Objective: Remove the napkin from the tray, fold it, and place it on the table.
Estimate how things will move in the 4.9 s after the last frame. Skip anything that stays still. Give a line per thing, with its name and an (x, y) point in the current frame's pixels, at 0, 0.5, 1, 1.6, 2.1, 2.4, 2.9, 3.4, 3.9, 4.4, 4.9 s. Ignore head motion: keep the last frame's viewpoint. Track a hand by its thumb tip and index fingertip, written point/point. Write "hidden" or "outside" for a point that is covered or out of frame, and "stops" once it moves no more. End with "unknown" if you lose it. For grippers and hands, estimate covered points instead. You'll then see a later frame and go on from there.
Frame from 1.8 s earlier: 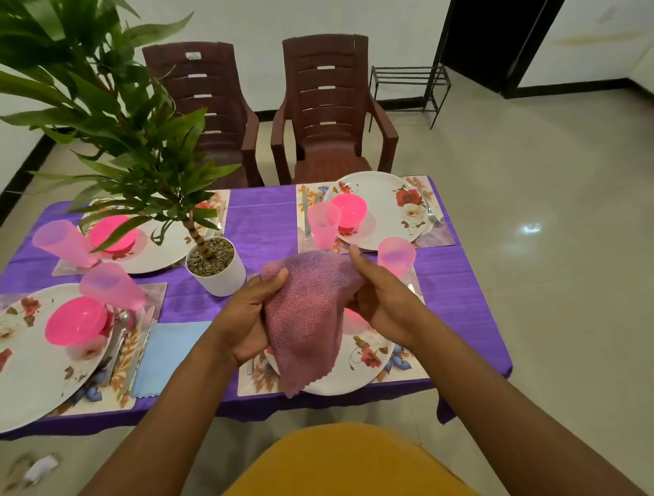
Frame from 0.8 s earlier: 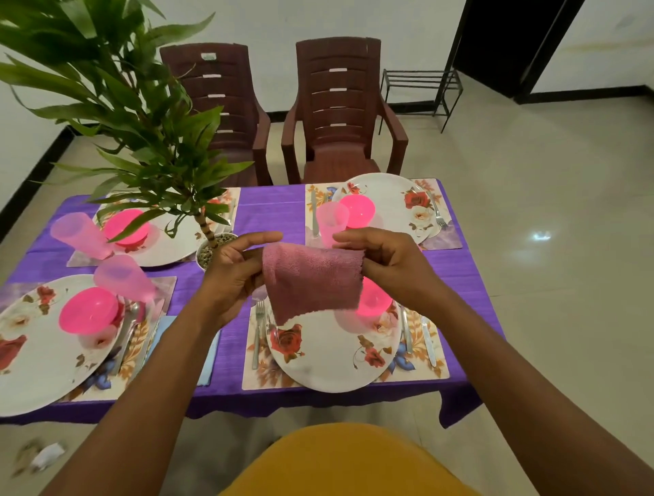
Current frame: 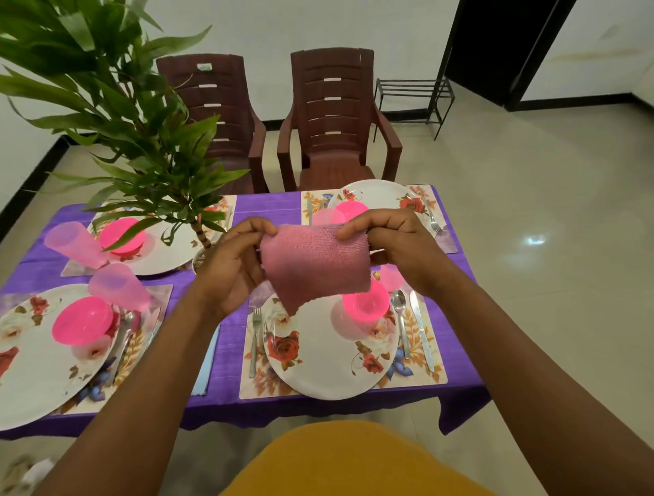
pink cloth napkin: (315, 263) (333, 270) (329, 282) (305, 282) (305, 293) (300, 290) (328, 302) (378, 295) (423, 299) (439, 290) (473, 319)
left hand: (264, 231)/(276, 231) (299, 267)/(304, 236) (295, 291)/(306, 254) (298, 294)/(297, 250) (305, 303)/(310, 258) (300, 293)/(292, 247) (336, 313)/(334, 283) (337, 277)/(344, 269) (404, 279)/(408, 271) (396, 266)/(407, 266) (438, 346)/(441, 305)
right hand: (369, 235)/(344, 236) (361, 256)/(354, 235) (346, 284)/(346, 261) (309, 306)/(319, 288) (312, 293)/(311, 292) (299, 316)/(303, 299) (332, 291)/(323, 286) (413, 301)/(407, 278) (411, 289)/(410, 292) (462, 281)/(449, 261) (493, 333)/(473, 295)

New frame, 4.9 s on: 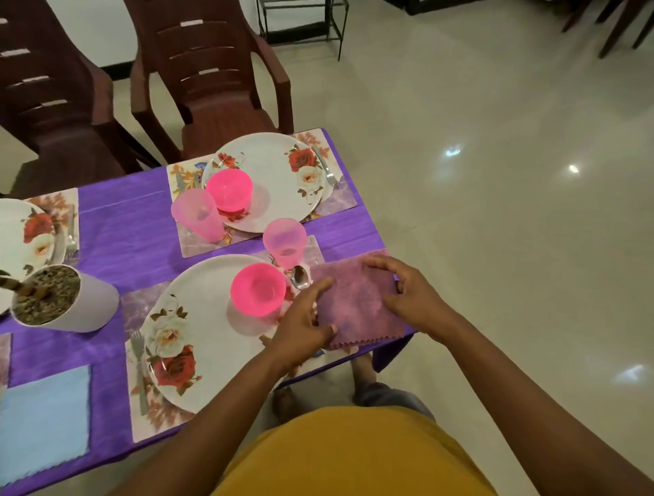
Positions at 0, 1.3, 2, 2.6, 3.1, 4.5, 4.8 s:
pink cloth napkin: (359, 301) (388, 281) (380, 288) (360, 287) hidden hidden hidden
left hand: (336, 329)/(334, 282) (366, 316)/(352, 274) (366, 311)/(352, 269) (216, 402)/(211, 385) outside outside outside
right hand: (389, 299)/(364, 264) (393, 290)/(377, 264) (380, 298)/(364, 269) (227, 358)/(212, 344) outside outside outside

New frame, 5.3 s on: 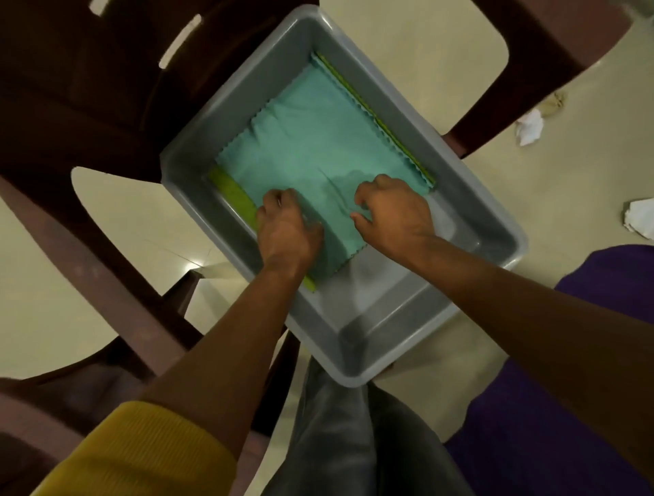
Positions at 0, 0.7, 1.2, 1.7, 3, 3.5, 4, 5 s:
teal cloth napkin: (319, 164) (323, 156) (326, 163) (330, 167) (325, 176) (334, 182) (333, 183) (565, 318)
left hand: (318, 226)/(292, 199) (316, 184)/(326, 169) (320, 181)/(327, 177) (324, 176)/(327, 173) (306, 161)/(308, 155) (324, 189)/(333, 182) (321, 185)/(328, 177) (553, 288)/(559, 263)
right hand: (355, 214)/(362, 201) (338, 201)/(351, 190) (338, 193)/(346, 184) (337, 192)/(345, 189) (351, 219)/(356, 219) (342, 210)/(353, 215) (338, 210)/(353, 211) outside

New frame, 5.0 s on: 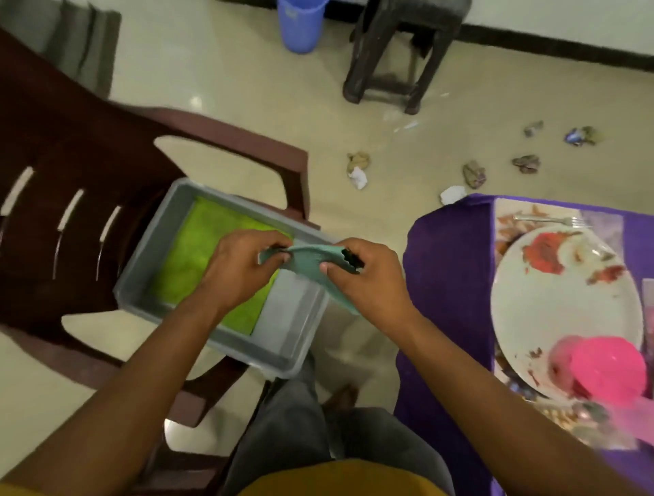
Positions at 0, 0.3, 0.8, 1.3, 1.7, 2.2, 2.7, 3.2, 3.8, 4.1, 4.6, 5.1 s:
teal cloth napkin: (316, 264) (423, 303) outside outside outside outside outside outside outside outside outside outside
left hand: (286, 254)/(289, 246) (394, 303)/(415, 291) outside outside outside outside outside unknown
right hand: (325, 264)/(330, 264) (430, 296)/(430, 295) outside outside outside outside outside outside unknown

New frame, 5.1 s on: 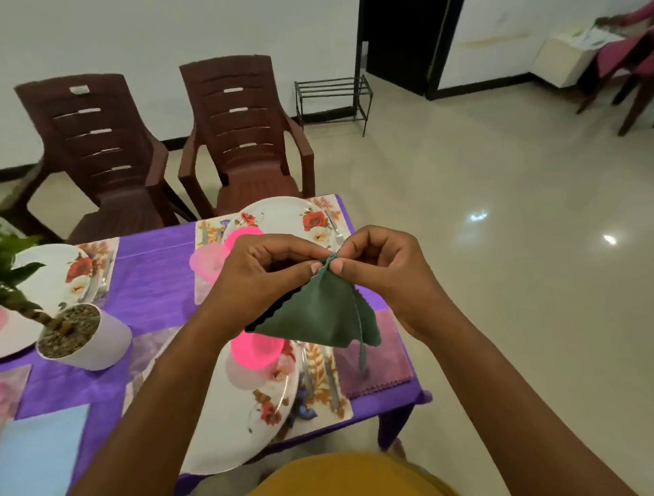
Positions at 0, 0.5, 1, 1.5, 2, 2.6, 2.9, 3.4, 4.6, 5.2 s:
teal cloth napkin: (322, 310) (389, 293) (386, 239) (405, 210) (489, 176) (533, 176) (516, 158) (460, 109) (344, 117) (282, 108)
left hand: (315, 264)/(325, 250) (376, 249)/(384, 239) (356, 237)/(361, 227) (365, 174)/(368, 171) (459, 150)/(469, 151) (514, 126)/(498, 137) (513, 108)/(491, 123) (441, 129)/(449, 126) (325, 112)/(323, 111) (253, 119)/(261, 104)
right hand: (336, 265)/(340, 260) (394, 244)/(393, 236) (410, 198)/(414, 194) (451, 173)/(455, 170) (519, 154)/(510, 148) (566, 124)/(536, 143) (513, 129)/(504, 137) (456, 70)/(455, 80) (342, 99)/(330, 107) (282, 88)/(281, 89)

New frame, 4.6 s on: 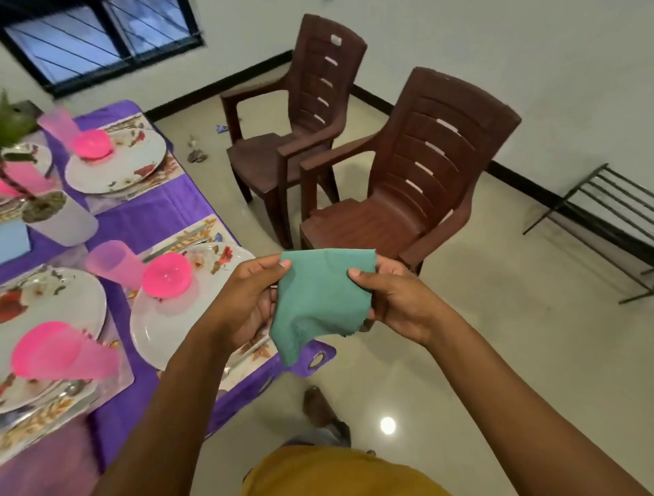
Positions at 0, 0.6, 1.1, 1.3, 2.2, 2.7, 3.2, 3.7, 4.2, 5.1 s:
teal cloth napkin: (321, 295) (263, 207) (255, 152) (258, 144) (219, 183) (179, 178) (125, 186) (119, 184) (125, 175) (104, 143)
left hand: (289, 264)/(308, 258) (220, 190)/(233, 183) (198, 155)/(213, 141) (202, 155)/(216, 141) (187, 162)/(165, 143) (155, 227)/(145, 230) (105, 221)/(91, 217) (93, 212)/(82, 205) (93, 197)/(79, 191) (83, 144)/(47, 140)
right hand: (351, 273)/(338, 262) (310, 184)/(279, 186) (279, 113)/(266, 109) (280, 103)/(267, 101) (196, 160)/(196, 166) (153, 148)/(145, 155) (129, 174)/(104, 170) (116, 163)/(107, 165) (121, 155)/(106, 152) (83, 144)/(45, 136)

